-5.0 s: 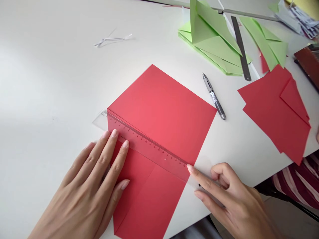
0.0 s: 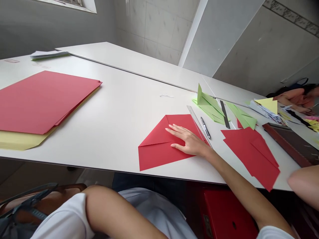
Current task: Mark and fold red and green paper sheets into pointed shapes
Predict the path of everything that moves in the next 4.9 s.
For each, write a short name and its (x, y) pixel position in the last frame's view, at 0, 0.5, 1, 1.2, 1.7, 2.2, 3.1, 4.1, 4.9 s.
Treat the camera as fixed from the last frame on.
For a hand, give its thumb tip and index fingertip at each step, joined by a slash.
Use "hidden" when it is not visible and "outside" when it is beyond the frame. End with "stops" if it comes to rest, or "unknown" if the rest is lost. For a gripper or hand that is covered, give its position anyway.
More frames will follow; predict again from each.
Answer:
red paper sheet: (169, 141) (165, 138) (167, 134) (170, 134) (165, 135) (160, 131) (157, 135) (160, 137) (163, 133)
clear plastic ruler: (199, 126) (199, 126) (199, 126) (199, 126) (199, 126) (199, 126) (199, 126) (206, 131) (206, 134)
right hand: (172, 145)/(167, 129) (157, 134)/(160, 122) (179, 133)/(179, 122) (187, 134)/(185, 123) (178, 121)/(172, 112) (169, 115)/(164, 110) (169, 112)/(158, 105) (214, 171)/(221, 155) (220, 167)/(218, 165)

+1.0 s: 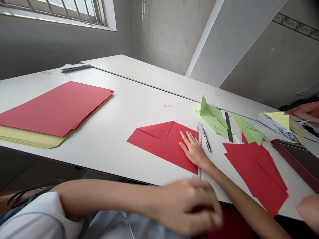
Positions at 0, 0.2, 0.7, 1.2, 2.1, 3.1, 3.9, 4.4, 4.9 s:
red paper sheet: (168, 143) (171, 143) (166, 145) (161, 140) (159, 143) (161, 146) (164, 141) (162, 146) (159, 141)
clear plastic ruler: (198, 147) (198, 147) (198, 147) (198, 147) (198, 147) (208, 147) (205, 151) (158, 139) (148, 145)
right hand: (180, 144)/(181, 132) (188, 145)/(187, 133) (180, 131)/(175, 122) (172, 124)/(168, 119) (172, 122)/(162, 114) (213, 185)/(222, 170) (217, 183)/(216, 180) (163, 159)/(161, 146) (153, 159)/(150, 139)

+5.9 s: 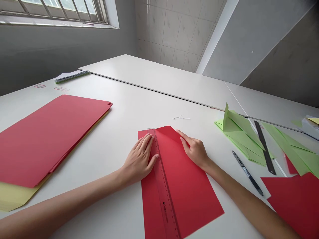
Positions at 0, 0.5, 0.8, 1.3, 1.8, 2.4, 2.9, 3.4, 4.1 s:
right hand: (183, 138)/(177, 131) (183, 139)/(177, 131) (182, 139)/(175, 132) (182, 131)/(176, 130) (173, 152)/(159, 147) (172, 152)/(159, 148) (174, 152)/(159, 147) (174, 152)/(160, 146) (175, 152)/(162, 146)

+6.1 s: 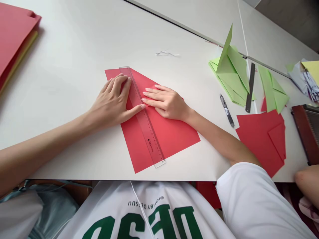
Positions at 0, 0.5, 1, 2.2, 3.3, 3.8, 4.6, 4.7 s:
red paper sheet: (151, 121) (151, 121) (150, 122) (151, 128) stops
clear plastic ruler: (143, 118) (142, 118) (143, 119) (140, 126) stops
left hand: (145, 108)/(134, 80) (147, 110)/(136, 81) (146, 109)/(135, 80) (137, 105)/(128, 80) stops

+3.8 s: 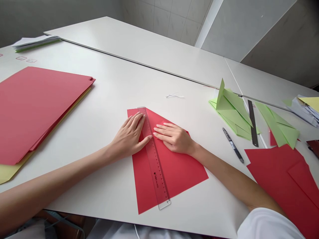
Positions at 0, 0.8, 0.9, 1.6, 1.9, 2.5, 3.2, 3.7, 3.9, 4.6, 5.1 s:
right hand: (162, 137)/(153, 137) (162, 137)/(153, 137) (162, 137)/(153, 136) (163, 137)/(153, 135) (162, 138)/(153, 136) (163, 140)/(153, 136) (162, 140)/(153, 136) (162, 140)/(153, 137) (162, 140)/(153, 136) (147, 135)/(154, 118) (170, 143)/(177, 124)

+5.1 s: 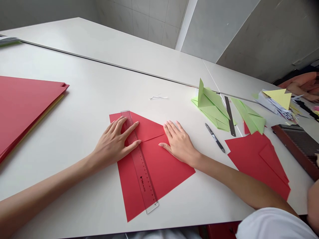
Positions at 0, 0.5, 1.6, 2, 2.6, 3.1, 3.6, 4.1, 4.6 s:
right hand: (157, 145)/(163, 125) (151, 157)/(157, 132) (161, 146)/(172, 130) (174, 140)/(176, 128) (170, 134)/(165, 120) (158, 138)/(147, 132) (157, 139)/(146, 134) stops

